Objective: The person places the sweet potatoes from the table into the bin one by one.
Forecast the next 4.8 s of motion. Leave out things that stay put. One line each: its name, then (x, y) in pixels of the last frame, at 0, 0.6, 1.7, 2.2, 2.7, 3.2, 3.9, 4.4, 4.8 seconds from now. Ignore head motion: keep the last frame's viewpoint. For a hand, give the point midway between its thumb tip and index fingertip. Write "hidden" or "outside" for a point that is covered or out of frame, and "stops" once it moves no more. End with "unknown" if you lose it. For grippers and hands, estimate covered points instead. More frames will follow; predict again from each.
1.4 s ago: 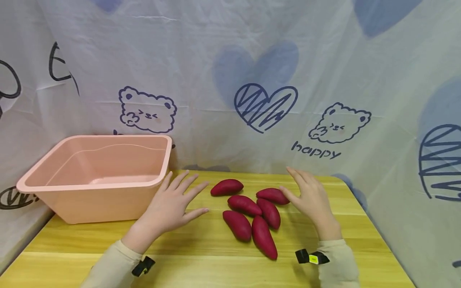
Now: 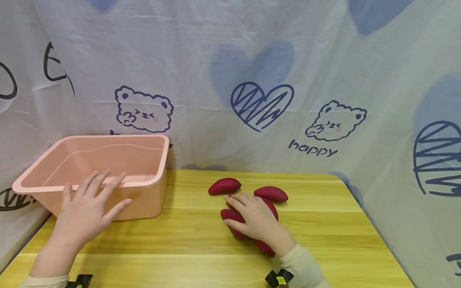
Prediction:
purple sweet potato: (233, 222) (233, 222) (229, 224) (223, 220) (216, 211) (206, 198) (184, 176) (163, 167) (149, 162)
right hand: (223, 206) (219, 214) (222, 219) (217, 217) (212, 209) (202, 197) (182, 177) (164, 168) (150, 162)

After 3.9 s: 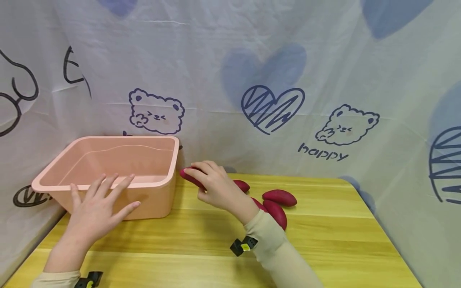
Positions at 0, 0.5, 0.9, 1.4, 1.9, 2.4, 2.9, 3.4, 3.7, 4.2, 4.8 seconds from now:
purple sweet potato: (195, 178) (175, 168) (161, 163) (145, 153) (141, 158) (142, 160) hidden hidden hidden hidden (161, 180)
right hand: (192, 178) (175, 169) (162, 162) (147, 152) (142, 157) (143, 159) (144, 158) (146, 157) (151, 159) (161, 168) (185, 182)

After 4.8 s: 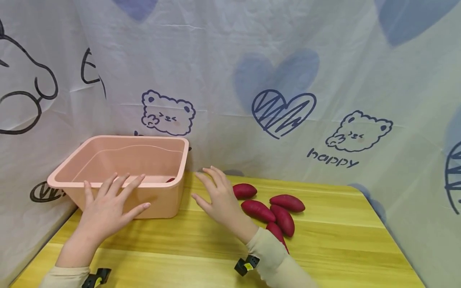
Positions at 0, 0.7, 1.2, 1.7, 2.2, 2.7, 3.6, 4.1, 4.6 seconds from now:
purple sweet potato: (278, 239) (278, 239) (278, 239) (278, 239) (274, 242) (274, 242) (260, 230) (248, 218) (231, 198)
right hand: (195, 183) (231, 207) (247, 221) (255, 228) (257, 232) (258, 232) (248, 220) (236, 209) (221, 194)

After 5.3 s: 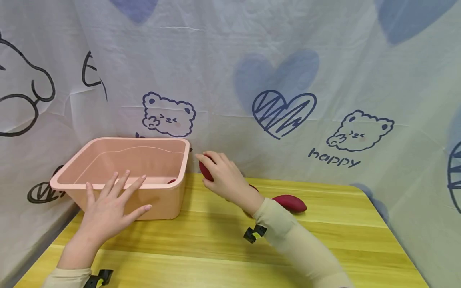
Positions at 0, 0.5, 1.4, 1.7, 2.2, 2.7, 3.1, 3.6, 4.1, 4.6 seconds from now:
purple sweet potato: (209, 169) (189, 153) (164, 147) (161, 149) (159, 157) (155, 157) (146, 176) stops
right hand: (200, 166) (182, 149) (158, 143) (156, 146) (156, 153) (152, 155) (152, 156) (154, 154) (160, 156) (167, 159)

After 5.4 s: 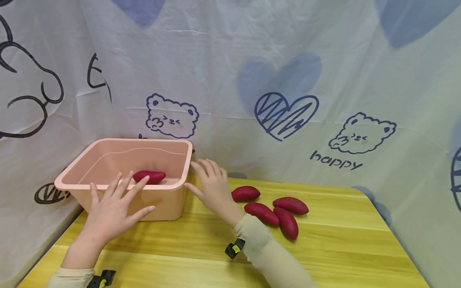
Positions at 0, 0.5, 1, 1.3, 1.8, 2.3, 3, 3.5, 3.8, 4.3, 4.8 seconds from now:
purple sweet potato: (261, 214) (261, 214) (261, 214) (261, 214) (261, 214) (261, 214) (260, 211) (255, 206) (251, 203) (240, 195) (225, 185)
right hand: (189, 172) (206, 184) (221, 197) (229, 201) (237, 207) (241, 208) (244, 204) (241, 201) (237, 199) (228, 192) (215, 183)

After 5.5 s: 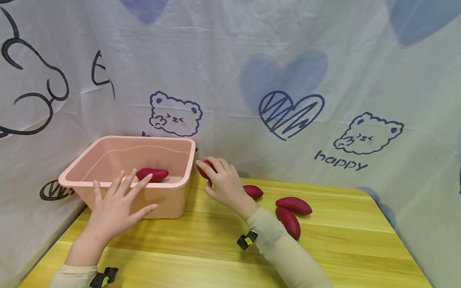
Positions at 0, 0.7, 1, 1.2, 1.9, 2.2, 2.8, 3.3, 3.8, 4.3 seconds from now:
purple sweet potato: (209, 170) (193, 159) (186, 155) (182, 152) (170, 149) (168, 149) (166, 153) (167, 157) (175, 179) (175, 179)
right hand: (203, 170) (188, 157) (182, 154) (179, 151) (170, 147) (167, 147) (165, 151) (166, 151) stops

